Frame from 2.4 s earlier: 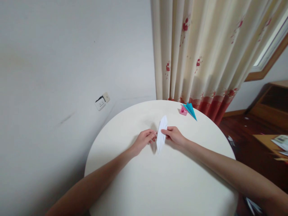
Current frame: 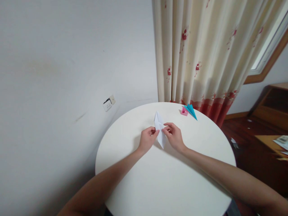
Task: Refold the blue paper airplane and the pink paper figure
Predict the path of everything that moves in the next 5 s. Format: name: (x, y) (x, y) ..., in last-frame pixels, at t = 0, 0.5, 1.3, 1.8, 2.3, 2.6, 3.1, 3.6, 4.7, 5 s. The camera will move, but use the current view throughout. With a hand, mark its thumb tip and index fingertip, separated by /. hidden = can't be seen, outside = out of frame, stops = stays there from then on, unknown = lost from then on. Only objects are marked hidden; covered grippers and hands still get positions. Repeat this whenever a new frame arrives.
white folded origami paper: (159, 130) (160, 130) (159, 132) (159, 132) (160, 131) (160, 131) (160, 132) (159, 133) (161, 138) (162, 140)
left hand: (160, 130)/(159, 132) (160, 130)/(160, 132) (160, 131)/(159, 136) (159, 130)/(154, 122) (158, 132)/(159, 128) (159, 133)/(160, 129) (159, 130)/(158, 130) (158, 129)/(158, 128) (161, 131)/(161, 134) (161, 132)/(161, 135)
right hand: (163, 129)/(163, 126) (162, 130)/(162, 132) (161, 131)/(162, 133) (162, 130)/(162, 128) (164, 130)/(162, 129) (164, 133)/(161, 129) (162, 130)/(164, 132) (162, 132)/(160, 129) (161, 132)/(164, 139) (160, 134)/(163, 139)

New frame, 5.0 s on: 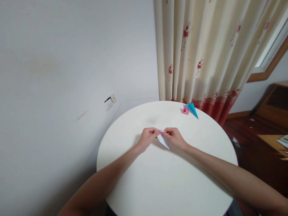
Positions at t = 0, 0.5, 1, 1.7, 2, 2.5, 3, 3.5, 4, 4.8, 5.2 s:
white folded origami paper: (163, 139) (163, 141) (164, 141) (162, 137) (161, 134) (161, 129) (162, 128) (161, 126) (161, 126) (162, 128) (162, 129)
left hand: (162, 131)/(162, 134) (162, 132)/(162, 137) (163, 133)/(163, 136) (161, 131)/(161, 135) (160, 130)/(160, 131) (159, 129)/(157, 133) (162, 131)/(162, 133) (161, 130)/(157, 126) (160, 131)/(160, 130) (161, 132)/(162, 132) (160, 134)/(162, 132)
right hand: (161, 132)/(164, 138) (161, 135)/(165, 140) (161, 134)/(165, 140) (160, 138)/(166, 141) (163, 132)/(165, 136) (164, 129)/(162, 134) (164, 128)/(166, 134) (164, 129)/(167, 126) (163, 130)/(164, 130) (164, 130)/(164, 130) (165, 131)/(164, 131)

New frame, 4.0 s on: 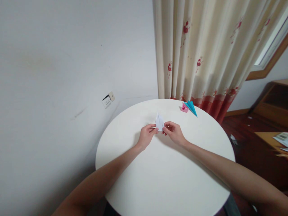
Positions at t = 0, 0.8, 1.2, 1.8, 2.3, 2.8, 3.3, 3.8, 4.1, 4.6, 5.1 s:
left hand: (159, 128)/(159, 127) (160, 130)/(161, 130) (159, 131)/(161, 130) (157, 126)/(160, 128) (161, 129)/(158, 121) (162, 130)/(159, 127) (161, 130)/(160, 129) (159, 130)/(159, 130) (161, 131)/(160, 131) (161, 130)/(156, 126) (158, 128)/(153, 123)

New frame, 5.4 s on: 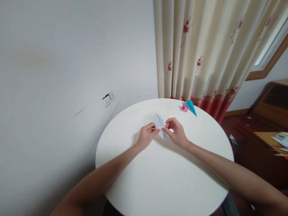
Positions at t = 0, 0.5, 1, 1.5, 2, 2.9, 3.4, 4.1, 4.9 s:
left hand: (161, 130)/(161, 125) (162, 130)/(161, 128) (163, 131)/(161, 132) (163, 132)/(162, 134) (164, 131)/(163, 133) (161, 130)/(162, 128) (160, 131)/(163, 129) (159, 127)/(161, 133) (160, 128)/(161, 135)
right hand: (163, 128)/(166, 124) (163, 129)/(165, 128) (160, 131)/(160, 129) (161, 131)/(160, 132) (162, 130)/(162, 132) (162, 129)/(161, 128) (161, 130)/(160, 129) (162, 129)/(163, 131) (161, 129)/(165, 133)

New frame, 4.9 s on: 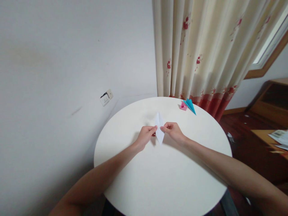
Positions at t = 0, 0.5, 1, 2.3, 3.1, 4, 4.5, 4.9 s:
white folded origami paper: (160, 128) (159, 127) (157, 127) (158, 127) (159, 127) (157, 129) (159, 127) (158, 134)
left hand: (159, 125)/(160, 133) (161, 128)/(161, 132) (158, 126)/(159, 131) (160, 127)/(162, 130) (160, 127)/(162, 130) (161, 128)/(160, 131) (159, 126)/(160, 128) (163, 130)/(161, 135)
right hand: (160, 127)/(164, 131) (159, 127)/(165, 131) (159, 130)/(159, 138) (161, 124)/(163, 132) (161, 126)/(163, 131) (159, 126)/(161, 131) (159, 126)/(163, 132) (163, 121)/(162, 122)

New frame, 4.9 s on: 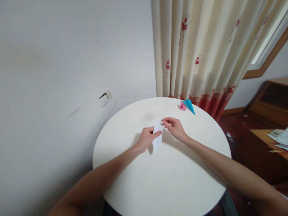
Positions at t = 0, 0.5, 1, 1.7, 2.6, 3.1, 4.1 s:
left hand: (163, 131)/(160, 136) (165, 135)/(163, 137) (159, 127)/(159, 131) (153, 122)/(156, 124) (150, 126)/(152, 119) (150, 126)/(149, 120) (151, 125)/(152, 125)
right hand: (162, 122)/(161, 123) (163, 122)/(163, 126) (155, 132)/(160, 136) (157, 132)/(162, 136) (155, 140)/(161, 144) (155, 139)/(160, 142) (156, 136)/(161, 140)

